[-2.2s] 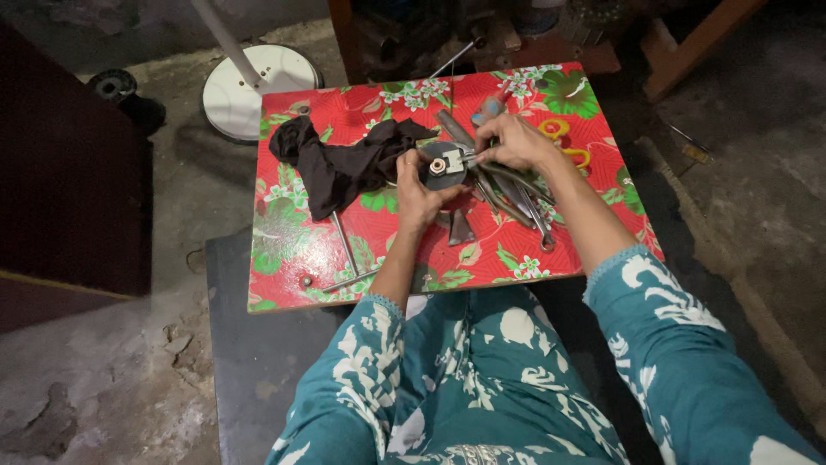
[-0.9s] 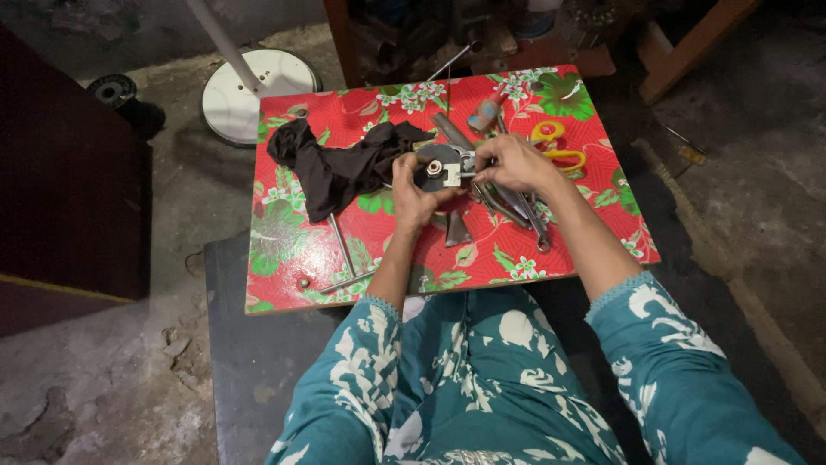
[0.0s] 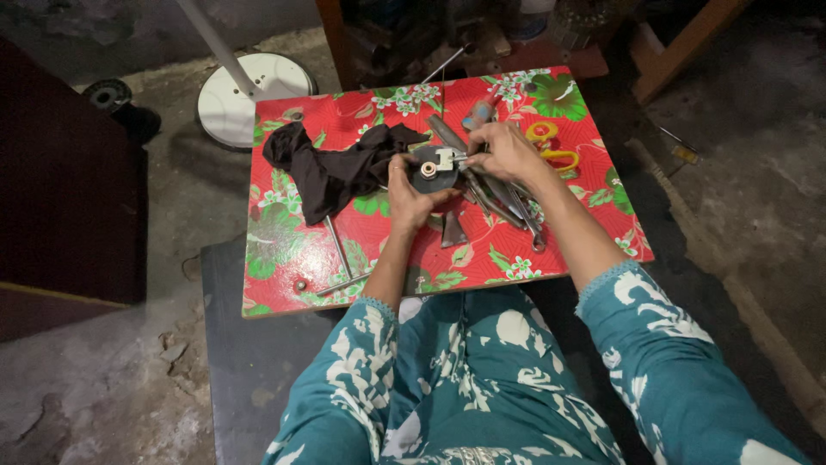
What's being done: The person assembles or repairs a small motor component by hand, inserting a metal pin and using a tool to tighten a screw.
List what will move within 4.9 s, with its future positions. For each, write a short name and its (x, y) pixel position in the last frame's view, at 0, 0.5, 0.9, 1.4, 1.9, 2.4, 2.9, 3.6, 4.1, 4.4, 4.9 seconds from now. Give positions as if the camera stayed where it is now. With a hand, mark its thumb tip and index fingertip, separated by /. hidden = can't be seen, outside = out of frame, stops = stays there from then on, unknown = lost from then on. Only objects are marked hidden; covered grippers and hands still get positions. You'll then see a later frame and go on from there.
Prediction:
silver adjustable wrench: (457, 159) (457, 163) (457, 168) (457, 161) (457, 160) (459, 173) (454, 163) (455, 165) (457, 165) (454, 179) (459, 151)
left hand: (455, 191)/(415, 161) (455, 190)/(407, 150) (455, 192)/(426, 162) (457, 192)/(419, 169) (456, 190)/(411, 161) (453, 193)/(429, 154) (459, 190)/(422, 166) (456, 192)/(419, 170) (453, 195)/(430, 155) (452, 193)/(416, 141) (455, 191)/(423, 163)
right hand: (469, 165)/(473, 151) (472, 170)/(476, 157) (470, 176)/(471, 161) (470, 166)/(471, 153) (470, 166)/(475, 152) (473, 179)/(475, 165) (466, 169)/(469, 156) (468, 171)/(471, 158) (470, 171)/(473, 159) (466, 191)/(470, 184) (470, 161)/(474, 152)

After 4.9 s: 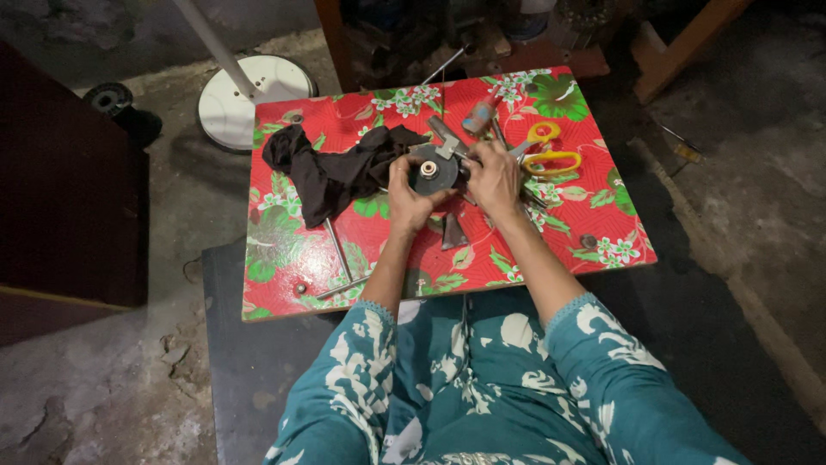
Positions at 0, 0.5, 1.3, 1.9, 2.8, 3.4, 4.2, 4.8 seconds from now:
left hand: (453, 192)/(421, 164) (440, 173)/(420, 165) (431, 171)/(427, 159) (428, 166)/(429, 152) (422, 163)/(422, 158) (415, 157)/(425, 162) (426, 156)/(424, 159) (429, 166)/(428, 154)
right hand: (467, 162)/(472, 154) (459, 178)/(465, 153) (460, 186)/(451, 166) (460, 186)/(451, 167) (461, 188)/(451, 167) (460, 187)/(449, 169) (459, 189)/(449, 168) (463, 186)/(447, 158)

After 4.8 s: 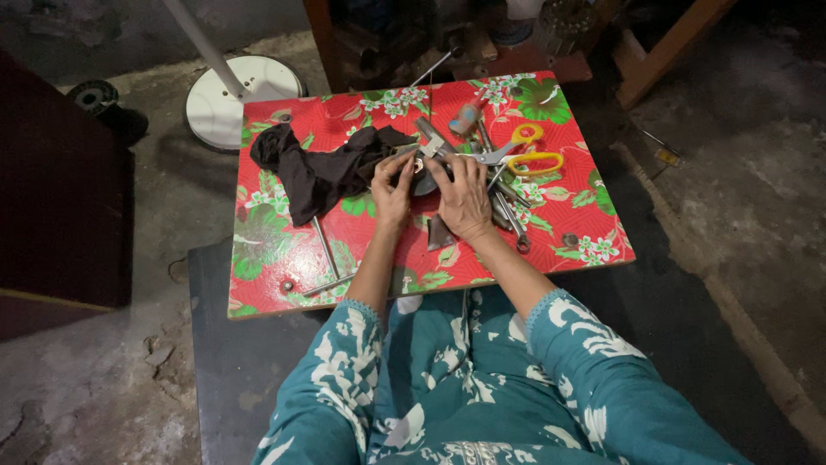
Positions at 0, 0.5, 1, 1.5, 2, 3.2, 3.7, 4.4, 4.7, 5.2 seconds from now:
left hand: (412, 165)/(412, 153) (407, 163)/(409, 153) (400, 162)/(404, 159) (418, 173)/(397, 163) (417, 170)/(405, 155) (407, 166)/(406, 157) (399, 160)/(399, 159) (392, 156)/(399, 161) (402, 160)/(400, 159) (406, 162)/(400, 158)

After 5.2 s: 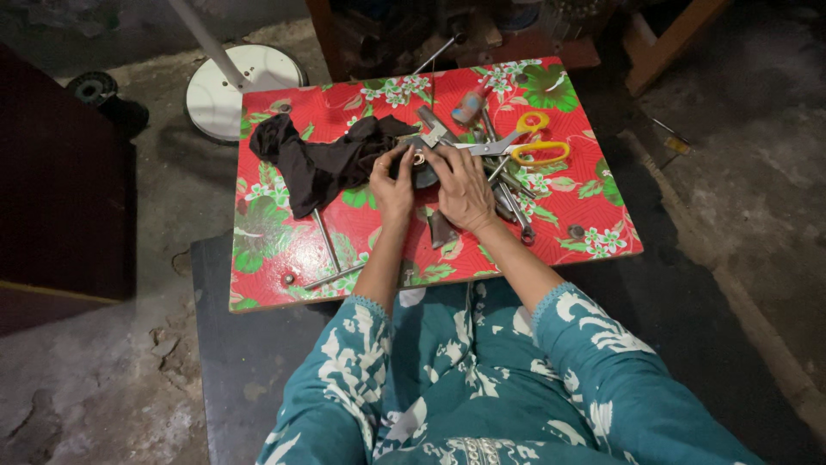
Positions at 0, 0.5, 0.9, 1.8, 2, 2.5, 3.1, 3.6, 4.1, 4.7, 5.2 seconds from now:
right hand: (444, 183)/(427, 147) (444, 183)/(430, 145) (444, 184)/(429, 152) (445, 184)/(428, 147) (448, 185)/(431, 154) (445, 186)/(432, 155) (446, 183)/(432, 160) (445, 183)/(432, 159) (446, 183)/(435, 150) (420, 186)/(422, 151) (415, 170)/(421, 150)

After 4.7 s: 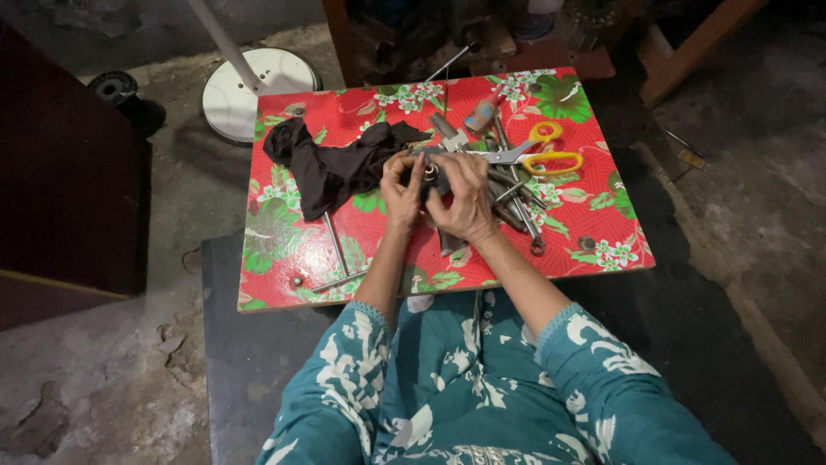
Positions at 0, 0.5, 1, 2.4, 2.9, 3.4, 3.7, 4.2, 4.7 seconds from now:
left hand: (422, 161)/(421, 166) (423, 163)/(425, 168) (418, 191)/(407, 142) (448, 191)/(416, 139) (427, 182)/(413, 139) stops
right hand: (434, 191)/(436, 157) (428, 175)/(436, 156) (428, 177)/(434, 159) (428, 175)/(439, 162) (426, 185)/(440, 166) (423, 186)/(443, 155) (424, 185)/(445, 164) (423, 187)/(432, 166) (426, 179)/(436, 163)

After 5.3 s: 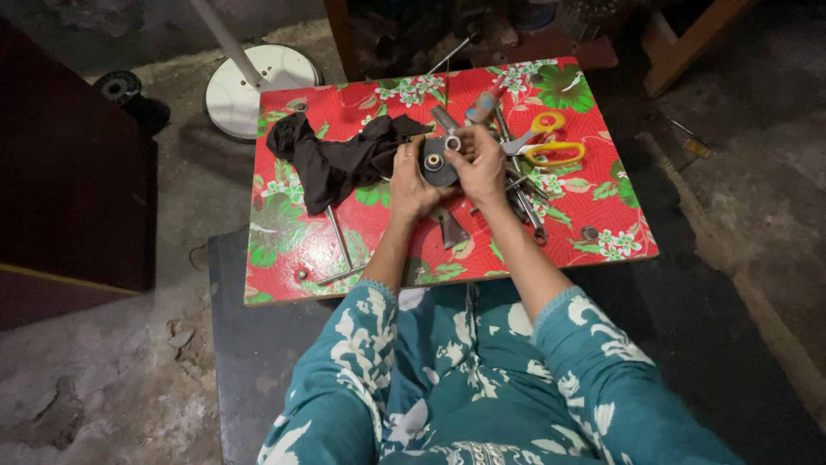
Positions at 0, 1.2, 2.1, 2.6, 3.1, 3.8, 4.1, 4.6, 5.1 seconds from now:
small metal hex nut: (453, 143) (436, 157) stops
left hand: (456, 187)/(422, 134) (435, 163)/(421, 133) (434, 170)/(422, 133) (430, 167)/(422, 133) stops
right hand: (447, 150)/(454, 134) (432, 165)/(437, 151) (432, 172)/(440, 138) (430, 168)/(443, 156) (425, 167)/(448, 156) (425, 169)/(444, 149) (426, 166)/(454, 146) (427, 169)/(446, 145) (427, 168)/(438, 152)

